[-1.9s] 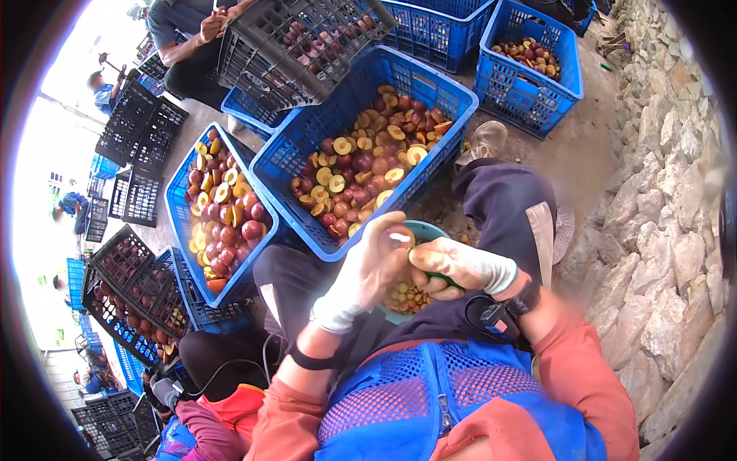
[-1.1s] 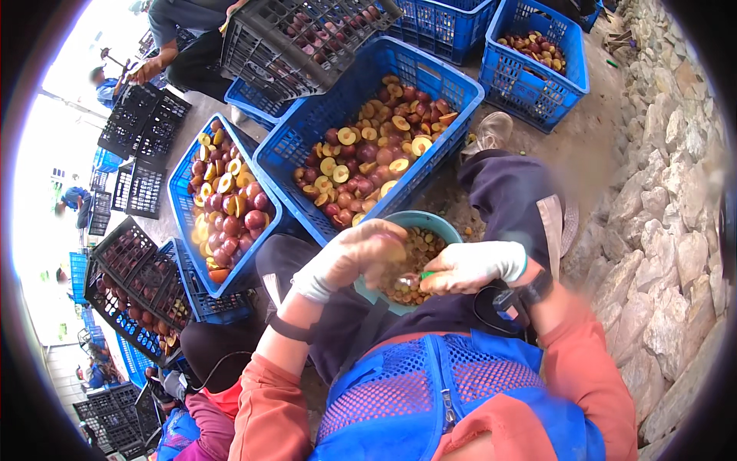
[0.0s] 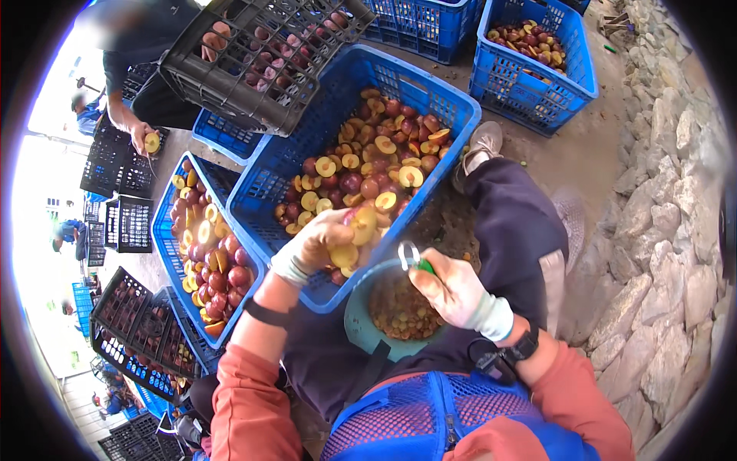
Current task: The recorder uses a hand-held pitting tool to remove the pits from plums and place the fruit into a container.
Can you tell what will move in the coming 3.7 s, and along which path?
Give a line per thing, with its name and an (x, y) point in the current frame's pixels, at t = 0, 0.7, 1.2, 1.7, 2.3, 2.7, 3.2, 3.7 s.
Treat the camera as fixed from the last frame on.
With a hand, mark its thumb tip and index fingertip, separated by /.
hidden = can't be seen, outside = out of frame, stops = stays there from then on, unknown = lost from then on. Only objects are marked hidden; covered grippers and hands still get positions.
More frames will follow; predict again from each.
green-handled pitting tool: (419, 263) (406, 293) (425, 313) (421, 308) (417, 304) (418, 306) (416, 263) (397, 284)
halved plum: (358, 226) (387, 284) (408, 297) (303, 290) hidden hidden hidden hidden
halved plum: hidden hidden hidden hidden hidden hidden (345, 202) (379, 269)
left hand: (350, 231)/(381, 225) (392, 299)/(393, 263) (414, 316)/(421, 277) (306, 302)/(310, 284) (221, 243)/(209, 229) (336, 220)/(343, 204) (344, 213)/(358, 194) (394, 281)/(379, 237)
right hand: (412, 276)/(423, 274) (399, 308)/(415, 301) (424, 314)/(433, 340) (418, 319)/(437, 313) (412, 315)/(431, 308) (416, 315)/(436, 308) (409, 274)/(421, 270) (390, 297)/(395, 287)

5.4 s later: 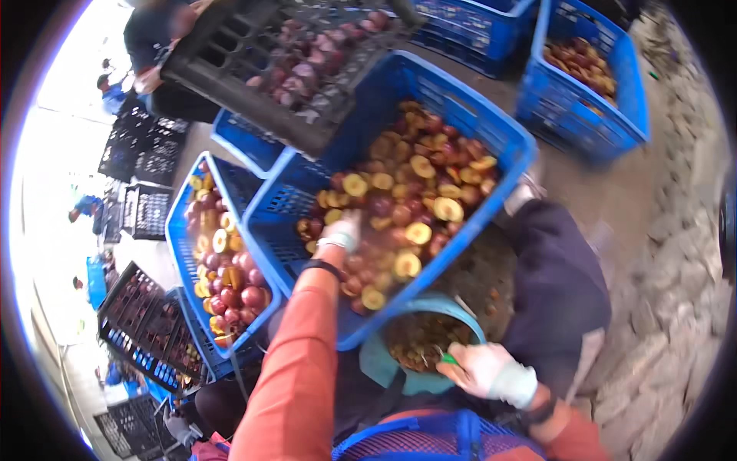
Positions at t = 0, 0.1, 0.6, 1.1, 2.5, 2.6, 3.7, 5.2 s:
green-handled pitting tool: (446, 358) (451, 352) (472, 314) (424, 327) (426, 363) (426, 368) (437, 349) (447, 344)
halved plum: hidden hidden (385, 222) (407, 360) (406, 344) (407, 348) (224, 282) hidden
left hand: (361, 229)/(363, 209) (376, 234)/(373, 205) (389, 228)/(381, 215) (406, 366)/(414, 322) (406, 366)/(413, 328) (405, 369)/(414, 330) (226, 278)/(218, 265) (339, 256)/(337, 255)
right hand: (445, 365)/(462, 358) (445, 365)/(465, 359) (459, 324)/(462, 320) (416, 342)/(416, 326) (416, 373)/(425, 386) (418, 376)/(429, 390) (432, 361)/(453, 354) (442, 358)/(461, 351)

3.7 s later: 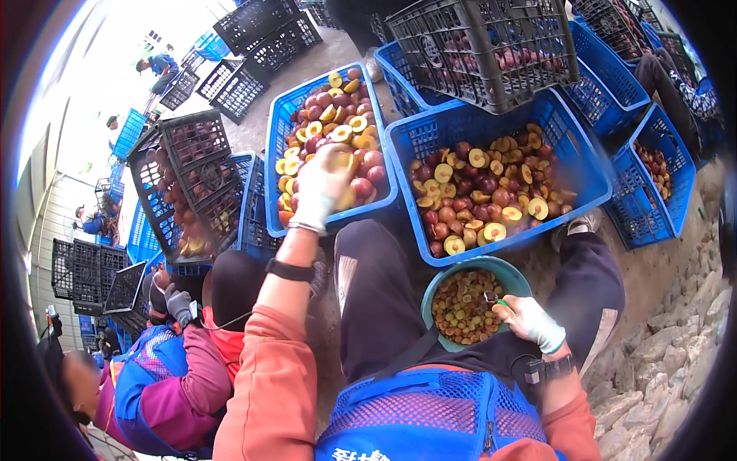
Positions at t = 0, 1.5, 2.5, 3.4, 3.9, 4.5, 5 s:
green-handled pitting tool: (499, 302) (521, 290) (521, 271) (509, 291) (513, 291) (526, 306) (531, 305)
halved plum: hidden hidden (499, 252) (505, 275) (507, 273) (516, 274) (524, 278)
left hand: (348, 163)/(346, 148) (418, 210)/(415, 209) (513, 259)/(507, 234) (513, 284)/(517, 257) (504, 284)/(517, 257) (509, 283)/(527, 257) (527, 289)/(537, 265)
right hand: (495, 309)/(506, 313) (517, 299)/(528, 300) (516, 278)/(519, 281) (502, 303)/(506, 298) (509, 298)/(503, 299) (525, 292)/(513, 320) (531, 294)/(525, 325)

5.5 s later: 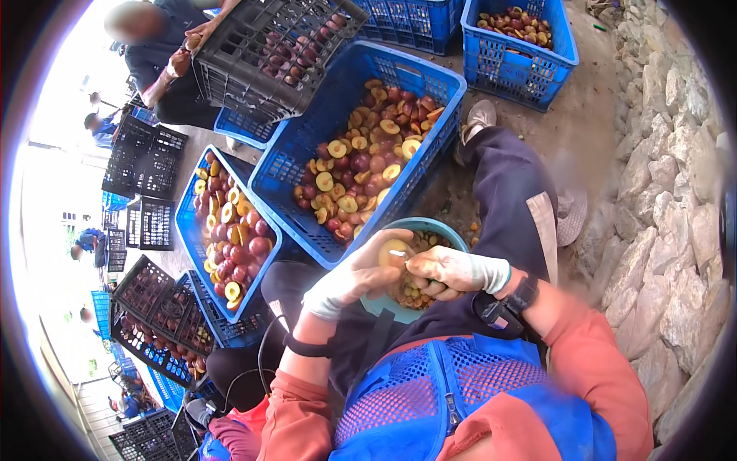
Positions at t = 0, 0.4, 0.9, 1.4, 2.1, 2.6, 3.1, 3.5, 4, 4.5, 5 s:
green-handled pitting tool: (410, 258) (419, 268) (417, 270) (422, 232) (427, 203) (412, 229) (407, 220) (394, 245) (391, 253) (410, 276) (420, 258)
halved plum: (393, 254) (397, 248) (347, 221) (362, 222) (390, 224) (375, 242) (386, 242) (372, 236) (375, 238) (366, 270) hidden
left hand: (404, 272)/(408, 234) (416, 273)/(406, 221) (357, 236)/(358, 220) (353, 221)/(356, 196) (376, 203)/(391, 194) (361, 222)/(372, 208) (397, 254)/(395, 228) (378, 243)/(369, 223) (377, 243)/(362, 223) (364, 280)/(375, 257) (263, 246)/(245, 235)
right hand: (409, 261)/(427, 282) (414, 252)/(434, 286) (412, 280)/(429, 275) (416, 240)/(436, 245) (405, 220)/(410, 206) (405, 240)/(411, 225) (391, 237)/(391, 230) (389, 257)/(401, 250) (385, 265)/(395, 274) (411, 287)/(429, 294) (419, 267)/(434, 260)

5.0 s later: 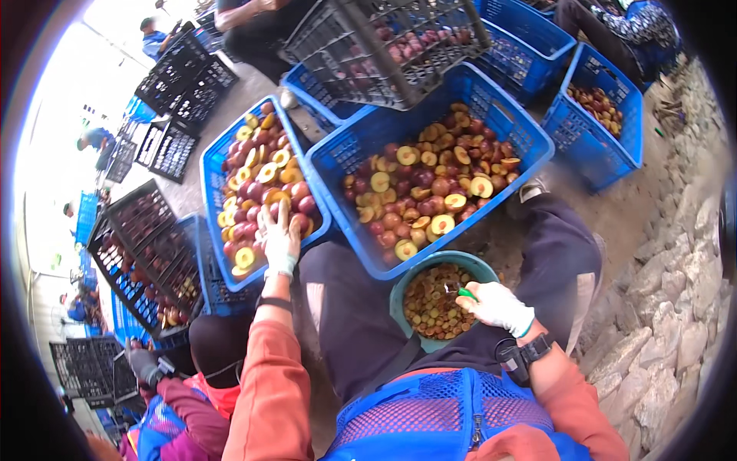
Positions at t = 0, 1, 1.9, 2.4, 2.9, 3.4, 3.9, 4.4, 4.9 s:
green-handled pitting tool: (462, 292) (475, 279) (482, 270) (464, 278) (472, 273) (479, 280) (486, 282) (481, 281) (477, 285)
halved plum: hidden hidden (451, 257) (453, 262) (462, 258) (466, 258) (473, 256) (472, 259) (467, 257)
left hand: (298, 219)/(283, 200) (391, 195)/(373, 186) (454, 261)/(455, 235) (464, 273)/(461, 246) (473, 261)/(459, 234) (470, 267)/(468, 239) (479, 264)/(480, 236) (483, 271)/(479, 248) (469, 263)/(471, 237)
right hand: (460, 300)/(472, 297) (477, 284)/(476, 286) (475, 279)/(476, 277) (459, 290)/(467, 287) (466, 284)/(471, 282) (472, 291)/(470, 293) (476, 290)/(470, 301) (474, 291)/(465, 298) (469, 289)/(469, 313)

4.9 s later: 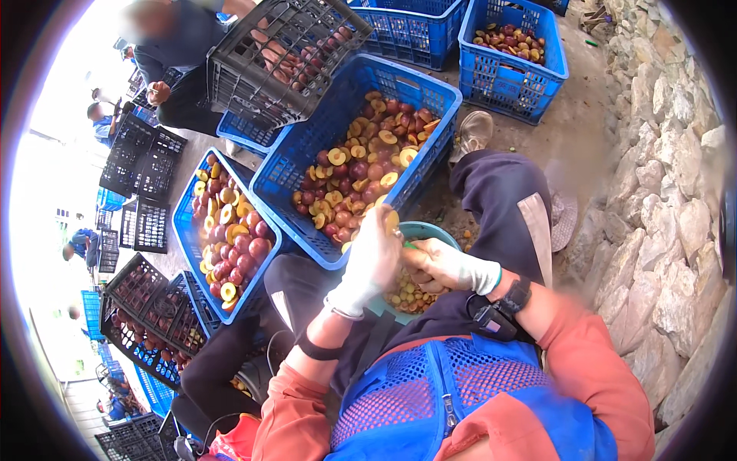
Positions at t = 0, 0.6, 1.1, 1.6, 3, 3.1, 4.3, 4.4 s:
green-handled pitting tool: (408, 244) (410, 278) (414, 267) (427, 225) (404, 236) (403, 238) (405, 242) (405, 244)
halved plum: (390, 222) (391, 271) hidden hidden (381, 231) (381, 232) (390, 232) (391, 233)
left hand: (395, 227)/(387, 204) (395, 283)/(394, 265) (375, 182)/(380, 172) (391, 177)/(387, 167) (387, 238)/(379, 219) (387, 239)/(379, 220) (395, 238)/(381, 213) (395, 239)/(384, 214)
right hand: (400, 251)/(412, 273) (409, 287)/(427, 299) (418, 273)/(430, 274) (422, 233)/(432, 231) (397, 247)/(416, 243) (398, 249)/(417, 244) (401, 247)/(420, 272) (401, 250)/(418, 271)

